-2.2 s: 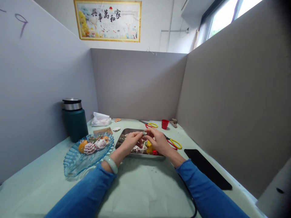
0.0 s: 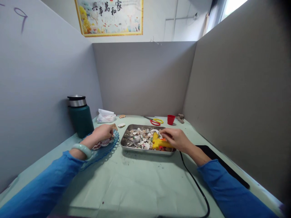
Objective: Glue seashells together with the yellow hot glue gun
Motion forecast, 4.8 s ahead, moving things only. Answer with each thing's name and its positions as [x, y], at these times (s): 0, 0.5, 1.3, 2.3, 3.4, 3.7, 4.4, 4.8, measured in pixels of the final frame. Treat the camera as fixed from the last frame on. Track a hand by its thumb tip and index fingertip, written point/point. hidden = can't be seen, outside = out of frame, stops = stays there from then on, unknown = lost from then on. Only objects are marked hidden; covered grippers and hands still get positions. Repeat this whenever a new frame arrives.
yellow hot glue gun: [159, 142] [159, 142] [164, 127] [164, 129] [166, 124] [167, 124] [170, 123] [171, 123]
small metal hair clip: hidden hidden hidden hidden [146, 132] [154, 132] [157, 133] [157, 133]
left hand: [111, 136]/[111, 137] [136, 142]/[138, 143] [139, 145]/[142, 147] [132, 140]/[133, 140] [146, 133]/[146, 132] [152, 133]/[151, 130] [157, 135]/[156, 134] [157, 134]/[157, 135]
right hand: [163, 134]/[160, 135] [161, 146]/[162, 141] [158, 134]/[160, 134] [158, 134]/[160, 135] [160, 132]/[161, 132] [158, 132]/[158, 130] [161, 130]/[162, 129] [161, 130]/[162, 129]

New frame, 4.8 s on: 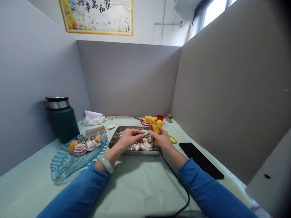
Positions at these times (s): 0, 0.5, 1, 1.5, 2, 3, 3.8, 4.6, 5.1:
yellow hot glue gun: [155, 124] [152, 128] [149, 132] [148, 134] [148, 134] [147, 136] [147, 136] [148, 134] [146, 136]
small metal hair clip: [145, 133] [137, 125] [136, 125] stops
left hand: [145, 135]/[145, 135] [136, 127]/[136, 128] stops

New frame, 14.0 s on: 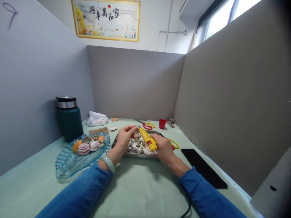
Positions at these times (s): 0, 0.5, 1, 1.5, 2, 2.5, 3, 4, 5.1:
yellow hot glue gun: [148, 139] [149, 137] [149, 138] [148, 138] [151, 136] [154, 133] [155, 133] [163, 131] [163, 131]
left hand: [138, 127]/[138, 127] [138, 127]/[137, 127] [139, 127]/[137, 127] [138, 127]/[137, 127] [137, 128]/[138, 127] [136, 130]/[140, 129] [135, 131]/[140, 130] [137, 133]/[141, 133] [136, 133]/[141, 132]
right hand: [151, 143]/[149, 140] [154, 143]/[150, 139] [153, 143]/[150, 140] [152, 143]/[149, 139] [151, 142]/[151, 139] [151, 138]/[152, 138] [151, 138]/[153, 140] [159, 139]/[164, 143] [158, 138]/[165, 143]

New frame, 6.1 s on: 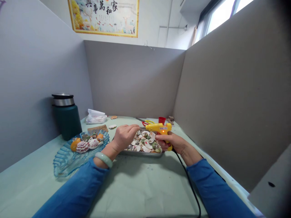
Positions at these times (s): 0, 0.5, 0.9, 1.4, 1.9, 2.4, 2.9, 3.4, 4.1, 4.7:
yellow hot glue gun: [161, 130] [161, 128] [161, 129] [158, 129] [158, 129] [158, 129] [158, 129] [155, 131] [151, 135] [154, 132]
left hand: [135, 130]/[140, 129] [138, 129]/[139, 129] [139, 126]/[139, 127] [139, 125]/[138, 126] [137, 128]/[139, 127] [136, 128]/[139, 129] [137, 127]/[138, 127] [139, 125]/[137, 126] [137, 125]/[135, 125] [137, 126]/[134, 125]
right hand: [156, 137]/[162, 141] [157, 137]/[162, 140] [155, 136]/[158, 139] [153, 135]/[155, 136] [154, 136]/[156, 137] [154, 137]/[156, 138] [154, 136]/[156, 138] [152, 137]/[153, 136] [153, 141]/[154, 140] [152, 137]/[155, 138]

